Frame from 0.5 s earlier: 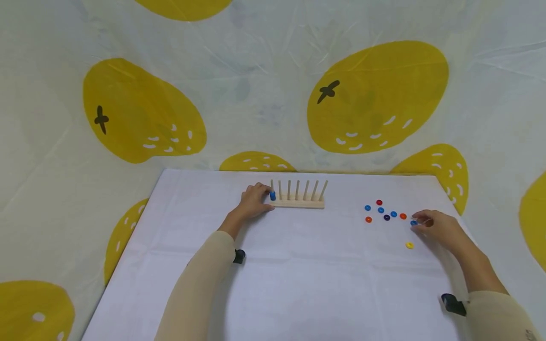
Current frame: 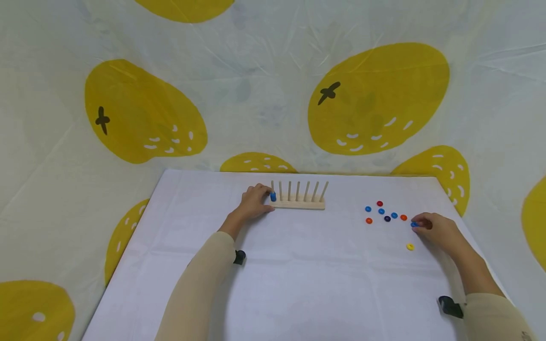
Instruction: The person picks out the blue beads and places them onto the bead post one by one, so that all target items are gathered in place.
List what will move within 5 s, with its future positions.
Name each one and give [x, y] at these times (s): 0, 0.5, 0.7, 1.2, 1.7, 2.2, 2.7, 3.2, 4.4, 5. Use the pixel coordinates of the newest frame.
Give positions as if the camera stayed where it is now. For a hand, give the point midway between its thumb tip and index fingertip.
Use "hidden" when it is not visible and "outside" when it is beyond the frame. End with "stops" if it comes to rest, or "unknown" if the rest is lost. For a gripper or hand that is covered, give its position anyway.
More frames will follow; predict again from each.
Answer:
blue bead: [415, 224] [413, 220] [409, 212] [381, 195] [343, 182] [309, 174] [284, 177] [273, 177] [273, 182] [273, 192]
right hand: [418, 228] [417, 222] [413, 216] [386, 198] [348, 184] [313, 178] [289, 179] [278, 180] stops

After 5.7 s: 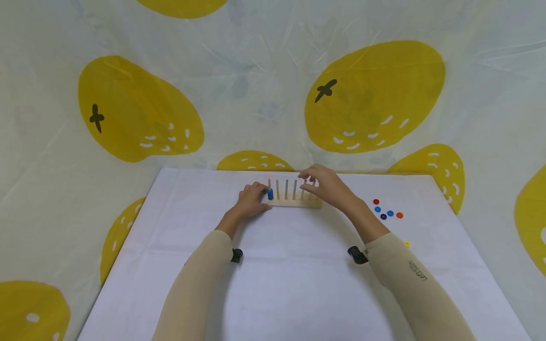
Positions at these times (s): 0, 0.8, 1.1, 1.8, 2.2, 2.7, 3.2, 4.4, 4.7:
blue bead: [391, 213] [391, 213] [391, 213] [391, 213] [391, 213] [391, 212] [392, 207] [352, 182] [334, 177]
right hand: [306, 184] [367, 199] [388, 203] [395, 213] [395, 214] [396, 214] [397, 210] [357, 185] [339, 179]

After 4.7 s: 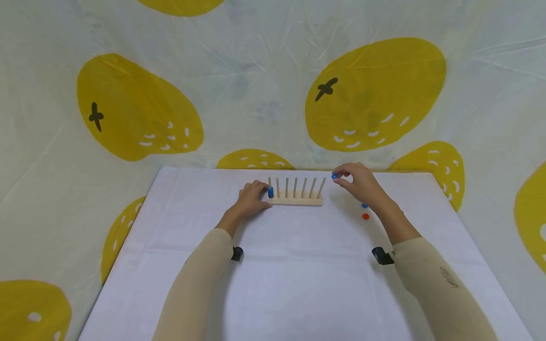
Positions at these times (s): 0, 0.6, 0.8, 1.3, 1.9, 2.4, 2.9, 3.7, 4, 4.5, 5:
blue bead: [334, 176] [301, 172] [291, 171] [277, 173] [270, 175] [270, 178] [269, 178] [271, 187] stops
right hand: [340, 178] [305, 174] [295, 174] [281, 176] [273, 177] [274, 180] [275, 180] [288, 177] [304, 176] [338, 181] [372, 194]

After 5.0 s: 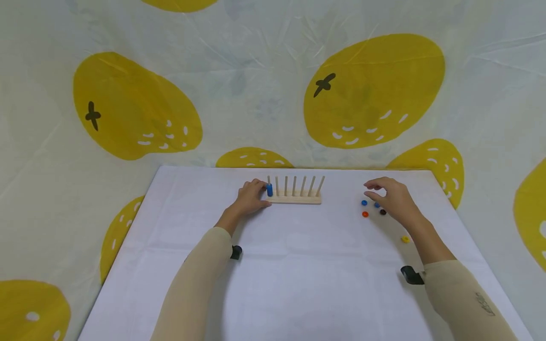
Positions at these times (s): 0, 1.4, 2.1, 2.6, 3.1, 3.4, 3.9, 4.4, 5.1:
blue bead: [377, 205] [377, 204] [375, 198] [367, 191] [337, 174] [315, 169] [290, 170] [272, 172] [269, 176]
right hand: [372, 191] [383, 205] [380, 200] [373, 193] [342, 177] [319, 171] [294, 171] [277, 173] [273, 178]

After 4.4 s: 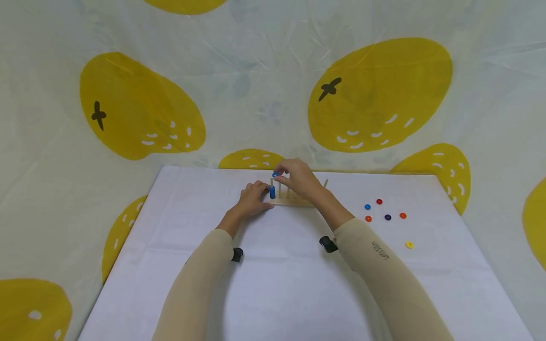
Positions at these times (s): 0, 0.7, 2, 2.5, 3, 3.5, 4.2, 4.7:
blue bead: [275, 175] [271, 178] [272, 186] stops
blue bead: [368, 207] [368, 207] [368, 207] [368, 207] [368, 207] [368, 207] [365, 205] [348, 190]
right hand: [280, 177] [276, 181] [314, 180] [359, 193] [374, 205] [375, 209] [372, 208] [354, 193]

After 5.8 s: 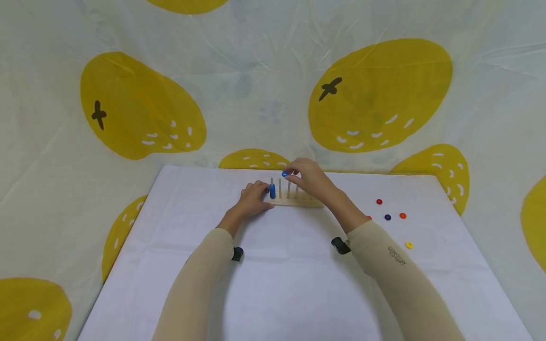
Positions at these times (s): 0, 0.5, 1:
blue bead: [285, 173] [273, 175] [272, 178]
right hand: [290, 176] [277, 178] [276, 180]

